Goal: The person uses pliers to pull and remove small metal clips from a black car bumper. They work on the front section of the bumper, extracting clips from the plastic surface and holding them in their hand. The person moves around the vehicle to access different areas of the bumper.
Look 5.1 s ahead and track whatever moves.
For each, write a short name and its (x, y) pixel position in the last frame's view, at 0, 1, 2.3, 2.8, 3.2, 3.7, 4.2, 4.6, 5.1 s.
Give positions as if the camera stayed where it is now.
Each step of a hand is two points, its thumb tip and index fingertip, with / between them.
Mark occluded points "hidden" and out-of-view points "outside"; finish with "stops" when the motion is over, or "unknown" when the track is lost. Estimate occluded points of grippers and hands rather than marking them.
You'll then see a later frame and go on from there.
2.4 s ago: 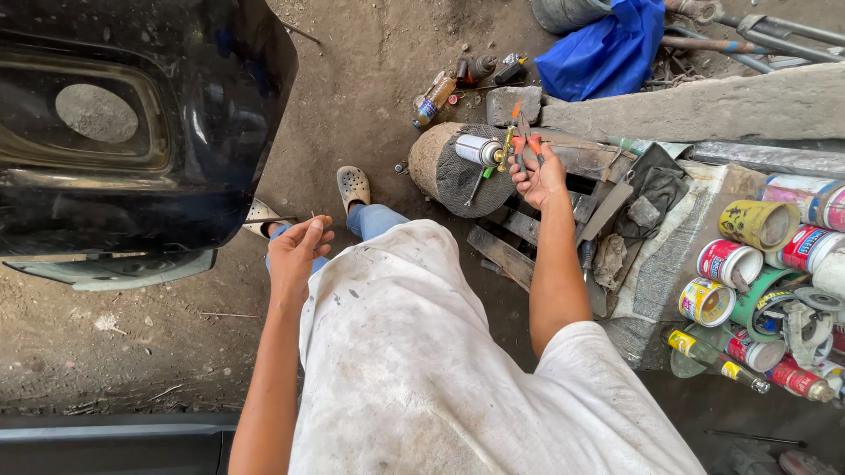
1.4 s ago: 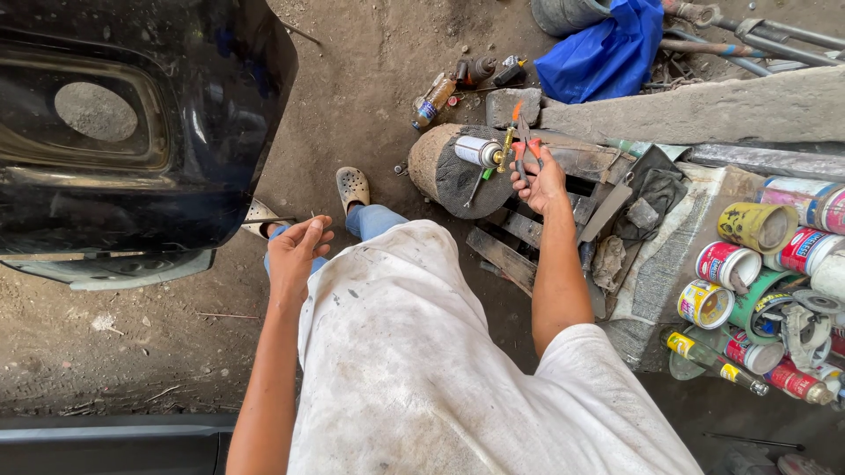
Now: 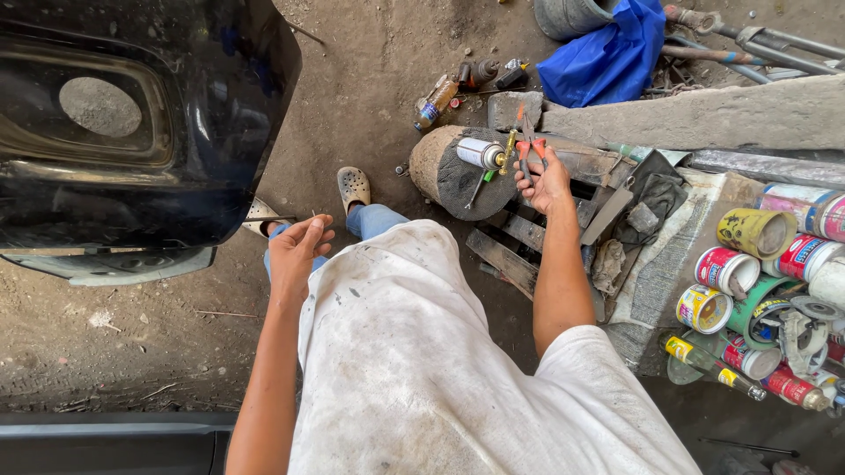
red-handled needle-nose pliers: (529, 144) (528, 154) (225, 164) outside outside outside outside outside outside
thin metal wire: (304, 219) hidden (82, 281) outside outside outside outside outside outside
left hand: (318, 221)/(325, 217) (314, 218)/(322, 218) (87, 281)/(92, 264) outside outside outside outside outside outside
right hand: (551, 144)/(515, 164) (544, 147)/(514, 166) (243, 166)/(227, 196) outside outside outside outside outside outside

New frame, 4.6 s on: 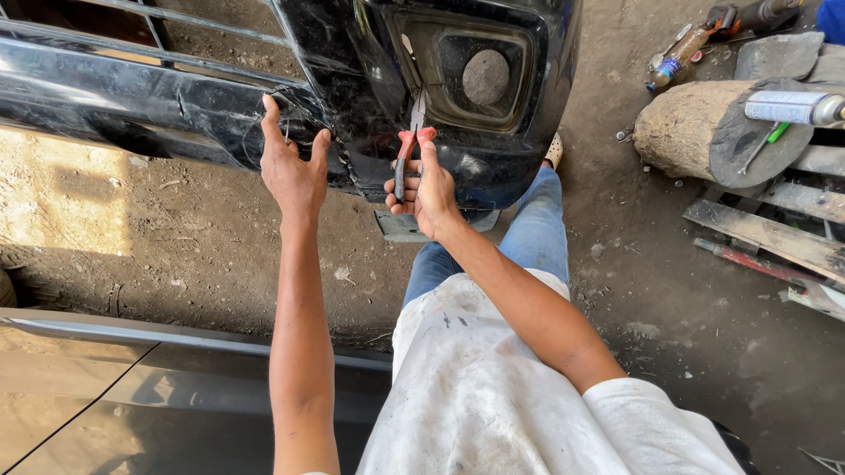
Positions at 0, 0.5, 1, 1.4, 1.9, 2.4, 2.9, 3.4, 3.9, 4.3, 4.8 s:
red-handled needle-nose pliers: (416, 135) (415, 134) (411, 136) (416, 134) (424, 140) (443, 144) (431, 144) (561, 192) (613, 197) (659, 206) (681, 203)
thin metal wire: (287, 129) (285, 130) (286, 130) (285, 129) (284, 130) (286, 131) (286, 131) (425, 170) (553, 205) (573, 231) (594, 242)
left hand: (325, 134)/(263, 95) (324, 133)/(263, 93) (324, 131)/(265, 92) (324, 131)/(265, 93) (325, 130)/(267, 93) (326, 132)/(268, 94) (325, 132)/(269, 94) (387, 203)/(394, 187) (554, 211)/(551, 205) (609, 205)/(605, 206) (641, 201)/(631, 203)
right hand: (433, 141)/(395, 164) (429, 141)/(396, 166) (425, 139)/(394, 168) (416, 155)/(405, 162) (428, 181)/(413, 177) (441, 168)/(430, 169) (430, 166)/(422, 168) (537, 211)/(532, 189) (617, 214)/(609, 210) (667, 226)/(647, 196) (687, 222)/(667, 187)

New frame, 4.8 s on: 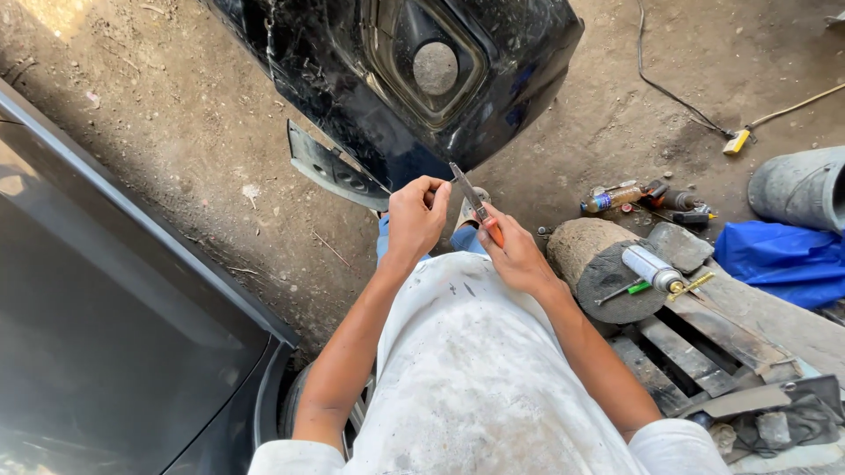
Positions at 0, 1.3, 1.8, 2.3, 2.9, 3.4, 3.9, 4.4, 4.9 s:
red-handled needle-nose pliers: (485, 218) (502, 226) (503, 233) (503, 245) (503, 237) (506, 233) (504, 232) (507, 231) (508, 251)
thin metal wire: (399, 197) (421, 204) (435, 203) (453, 202) (459, 191) (464, 195) (463, 197) (467, 194) (483, 219)
left hand: (448, 184)/(445, 187) (467, 191)/(464, 195) (464, 191)/(459, 193) (461, 200)/(454, 207) (461, 197)/(457, 198) (467, 201)/(464, 202) (471, 205)/(467, 207) (470, 203)/(467, 204) (478, 223)/(476, 217)
right hand: (479, 234)/(484, 202) (500, 240)/(502, 213) (493, 242)/(492, 238) (486, 270)/(491, 271) (500, 255)/(483, 237) (501, 249)/(506, 213) (498, 247)/(503, 210) (499, 242)/(502, 212) (494, 272)/(483, 255)

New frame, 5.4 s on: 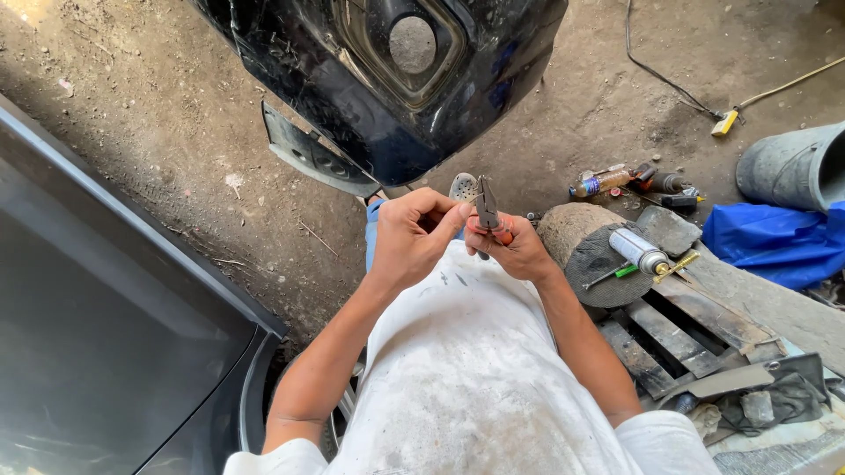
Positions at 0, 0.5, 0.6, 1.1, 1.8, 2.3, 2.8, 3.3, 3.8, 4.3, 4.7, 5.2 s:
red-handled needle-nose pliers: (490, 227) (498, 217) (507, 211) (493, 203) (480, 227) (482, 229) (493, 222) (483, 217) stops
thin metal wire: (471, 207) (425, 170) (432, 173) (435, 175) (443, 185) (455, 191) (438, 173) (444, 177) (460, 192) (464, 195) stops
left hand: (466, 207)/(464, 209) (414, 170)/(425, 181) (420, 174)/(430, 186) (430, 179)/(433, 186) (436, 186)/(443, 196) (443, 192)/(451, 201) (436, 183)/(437, 182) (436, 186)/(445, 185) (458, 193)/(464, 200) (462, 195)/(465, 202) (472, 202)/(475, 208) (468, 199)/(470, 204)
right hand: (471, 239)/(468, 233) (487, 230)/(480, 211) (489, 221)/(484, 200) (481, 219)/(475, 203) (466, 239)/(457, 225) (475, 247)/(457, 231) (484, 236)/(475, 214) (474, 236)/(466, 206) (474, 234)/(474, 194) (469, 229)/(476, 188) (460, 231)/(460, 231) (466, 229)/(461, 221)

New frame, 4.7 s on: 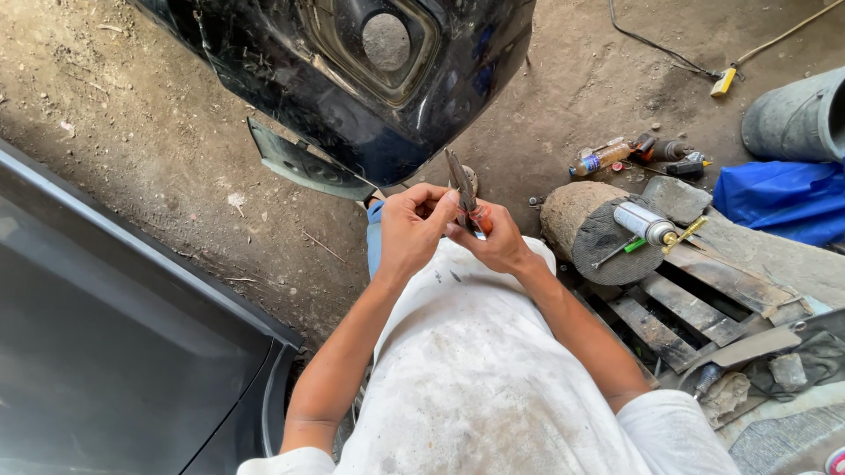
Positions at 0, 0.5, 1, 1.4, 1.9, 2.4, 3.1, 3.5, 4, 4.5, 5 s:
red-handled needle-nose pliers: (471, 214) (470, 209) (533, 195) (498, 216) (475, 209) (476, 216) (473, 226) (476, 223) (484, 223) (480, 219) (486, 209)
thin metal wire: (453, 191) (449, 188) (427, 174) (433, 174) (419, 190) (416, 203) (420, 214) (428, 210) (457, 212) (455, 204) (450, 187)
left hand: (454, 194)/(459, 200) (450, 192)/(454, 196) (421, 180)/(430, 181) (424, 182)/(432, 183) (433, 198)/(437, 201) (437, 216)/(441, 213) (440, 225)/(446, 220) (443, 220)/(446, 224) (454, 218)/(458, 221) (455, 213)/(458, 215) (448, 197)/(450, 198)
right hand: (448, 224)/(449, 224) (455, 222)/(449, 214) (501, 218)/(504, 184) (480, 225)/(476, 198) (473, 222)/(475, 187) (488, 229)/(483, 185) (485, 240)/(482, 189) (485, 237)/(486, 202) (476, 226)/(481, 218) (466, 223)/(475, 220) (474, 221)/(474, 188)

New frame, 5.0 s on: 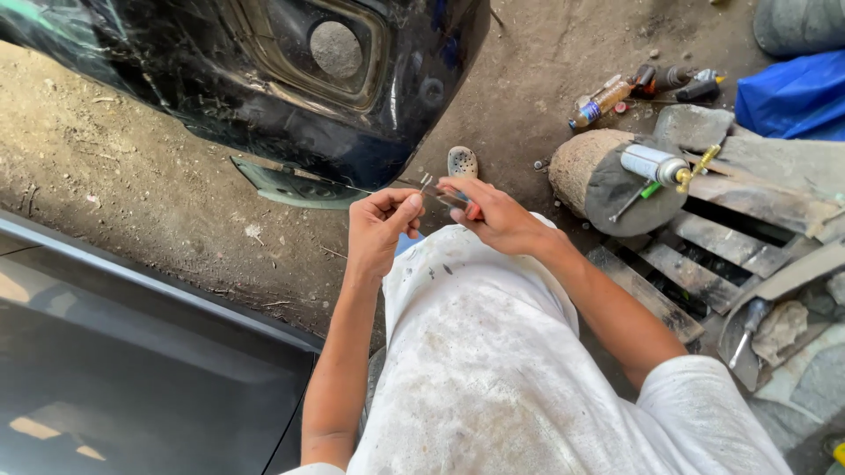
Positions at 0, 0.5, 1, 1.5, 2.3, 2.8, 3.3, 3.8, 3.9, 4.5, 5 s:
red-handled needle-nose pliers: (461, 202) (454, 209) (457, 204) (438, 204) (359, 276) (349, 286) (338, 277) (333, 271) (332, 268) stops
thin metal wire: (419, 189) (404, 184) (378, 193) (346, 191) (250, 219) (234, 265) (230, 254) (227, 254) (224, 257) stops
left hand: (418, 199)/(422, 199) (405, 191)/(408, 189) (404, 188)/(407, 184) (389, 188)/(387, 196) (285, 229)/(283, 214) (268, 287)/(281, 289) (258, 262)/(263, 272) (260, 256)/(267, 240) (254, 251)/(259, 235) (238, 238)/(243, 220) (244, 259)/(258, 264)
right hand: (451, 216)/(445, 183) (447, 225)/(450, 212) (445, 223)/(455, 221) (436, 214)/(443, 204) (341, 300)/(338, 282) (341, 310)/(330, 290) (327, 295)/(316, 273) (311, 287)/(313, 271) (312, 280)/(313, 265) (313, 274)/(313, 261) (325, 283)/(316, 269)

